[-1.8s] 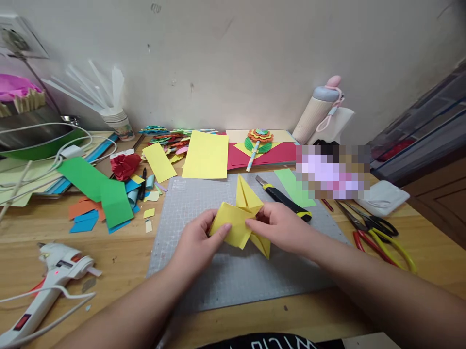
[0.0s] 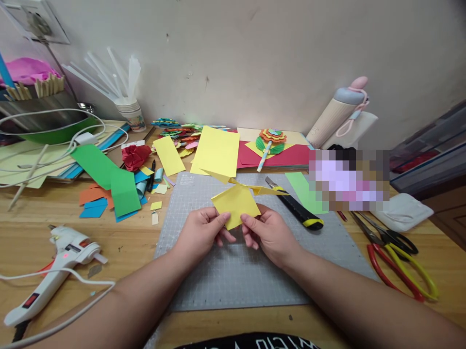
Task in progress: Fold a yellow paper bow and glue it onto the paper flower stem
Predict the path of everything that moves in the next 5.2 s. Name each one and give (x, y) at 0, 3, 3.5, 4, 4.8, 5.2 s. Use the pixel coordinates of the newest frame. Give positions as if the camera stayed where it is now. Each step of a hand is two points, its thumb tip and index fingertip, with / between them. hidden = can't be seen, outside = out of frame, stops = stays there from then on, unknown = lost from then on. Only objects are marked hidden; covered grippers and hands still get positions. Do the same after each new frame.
yellow folded paper bow: (236, 200) (220, 189) (219, 187) (217, 184) (221, 188) (229, 196)
small black-handled scissors: (390, 235) hidden hidden (331, 213) (231, 222) (255, 201)
left hand: (233, 213)/(231, 225) (225, 205)/(222, 214) (223, 203)/(220, 216) (225, 204)/(226, 210) (224, 205)/(225, 215) (233, 213)/(230, 222)

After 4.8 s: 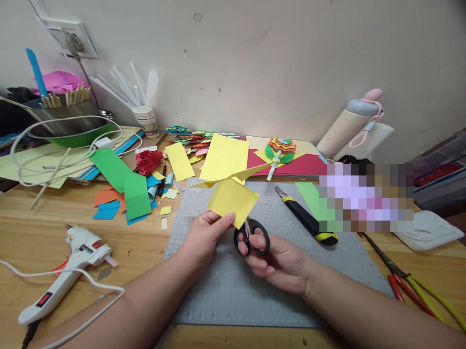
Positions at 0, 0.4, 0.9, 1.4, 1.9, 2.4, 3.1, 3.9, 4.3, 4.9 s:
yellow folded paper bow: (233, 196) (241, 204) (219, 185) (224, 191) (224, 191) (223, 189) (224, 189) (231, 195) (229, 195) (236, 202)
small black-handled scissors: (250, 234) (268, 212) (262, 217) (248, 250) (246, 249) (244, 248) (245, 247) (246, 244) (245, 241) (251, 242)
left hand: (236, 213)/(236, 223) (245, 222)/(241, 231) (225, 205)/(222, 218) (230, 209)/(226, 221) (230, 209)/(226, 223) (228, 208)/(224, 222) (230, 210)/(227, 225) (235, 214)/(231, 231) (235, 213)/(230, 229) (243, 219)/(243, 236)
right hand: (250, 236)/(242, 237) (254, 220)/(260, 213) (258, 216)/(252, 225) (240, 246)/(241, 256) (240, 246)/(241, 255) (237, 247)/(239, 255) (240, 243)/(240, 254) (240, 242)/(241, 250) (240, 242)/(242, 253) (245, 238)/(244, 249)

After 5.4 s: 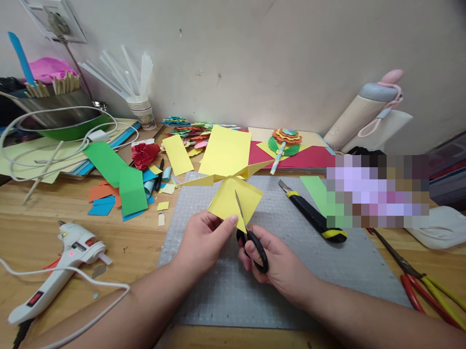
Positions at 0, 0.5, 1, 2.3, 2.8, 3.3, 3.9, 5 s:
yellow folded paper bow: (233, 196) (235, 201) (236, 204) (237, 205) (235, 205) (215, 192) (246, 221) (248, 236)
small black-handled scissors: (248, 238) (250, 241) (250, 238) (251, 235) (250, 235) (250, 243) (289, 227) (297, 220)
left hand: (241, 217)/(234, 237) (234, 209)/(229, 228) (236, 211)/(230, 231) (238, 212)/(233, 232) (238, 212)/(231, 233) (219, 200)/(215, 221) (248, 230)/(239, 247) (240, 224)/(232, 238)
right hand: (242, 237)/(246, 248) (243, 237)/(244, 249) (241, 236)/(242, 245) (236, 236)/(240, 242) (236, 239)/(242, 241) (239, 249)/(250, 251) (297, 223)/(296, 226) (261, 227)/(255, 216)

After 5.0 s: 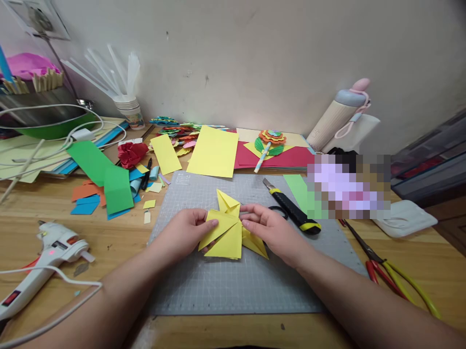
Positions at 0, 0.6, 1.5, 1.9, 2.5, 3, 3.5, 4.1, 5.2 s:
yellow folded paper bow: (229, 231) (223, 230) (220, 237) (217, 236) (216, 236) (216, 233) (218, 235) (220, 233) (225, 239)
left hand: (222, 220)/(215, 234) (219, 239)/(222, 222) (208, 224)/(211, 213) (204, 221)/(210, 204) (204, 219)/(214, 210) (213, 240)/(219, 228) (207, 239)/(215, 231) (206, 242)/(209, 244) (212, 244)/(220, 246)
right hand: (242, 222)/(237, 212) (235, 250)/(228, 235) (241, 247)/(227, 243) (237, 247)/(221, 236) (235, 247)/(222, 244) (233, 244)/(222, 242) (235, 242)/(219, 237) (235, 241)/(220, 235) (239, 233)/(229, 234)

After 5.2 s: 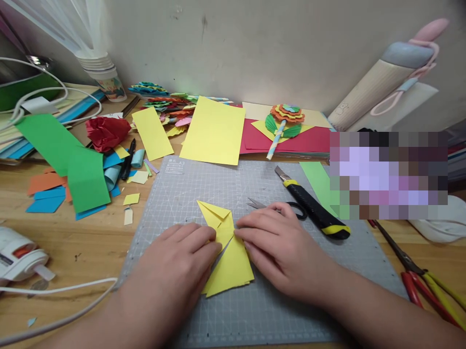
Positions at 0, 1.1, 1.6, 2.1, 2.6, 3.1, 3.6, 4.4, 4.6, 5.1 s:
yellow folded paper bow: (228, 248) (222, 257) (225, 255) (225, 254) (228, 257) (227, 258) (223, 257) (221, 253) stops
left hand: (212, 255)/(221, 254) (209, 254)/(215, 254) (214, 265)/(218, 272) (205, 272)/(214, 274) (215, 241)/(214, 255) (215, 235)/(215, 246) (211, 235)/(210, 248) (200, 227)/(191, 235) (206, 230)/(207, 233) (211, 261)/(222, 253)
right hand: (247, 243)/(234, 242) (241, 251)/(232, 257) (241, 256)/(229, 260) (240, 257)/(230, 260) (246, 247)/(238, 256) (242, 259)/(232, 255) (241, 262)/(232, 257) (241, 262)/(231, 259) (240, 262)/(237, 268) (241, 261)/(235, 263)

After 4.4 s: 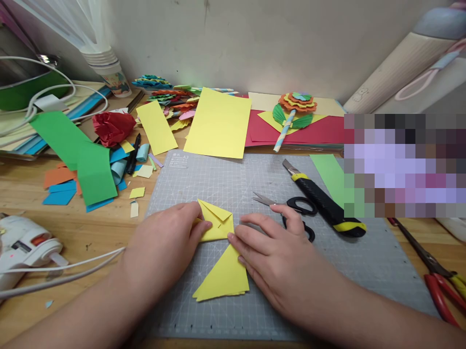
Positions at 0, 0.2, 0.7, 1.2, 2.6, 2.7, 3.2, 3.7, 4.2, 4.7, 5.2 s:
yellow folded paper bow: (224, 247) (224, 247) (227, 247) (222, 247) (228, 240) (223, 237) (227, 263) (228, 253) (232, 253) stops
left hand: (203, 220)/(194, 229) (209, 224)/(210, 227) (213, 255)/(225, 247) (195, 262)/(215, 250) (198, 230)/(195, 230) (197, 233)/(192, 236) (214, 264)/(212, 268) (228, 249)/(230, 244) (226, 249)/(231, 239) (228, 248)/(234, 236) (227, 246)/(234, 235)
right hand: (244, 257)/(234, 254) (243, 257)/(240, 263) (244, 255)/(238, 258) (245, 258)/(236, 257) (262, 233)/(248, 225) (249, 252)/(243, 234) (249, 258)/(238, 245) (257, 242)/(248, 217) (257, 241)/(245, 205) (257, 240)/(244, 214) (258, 241)/(244, 215)

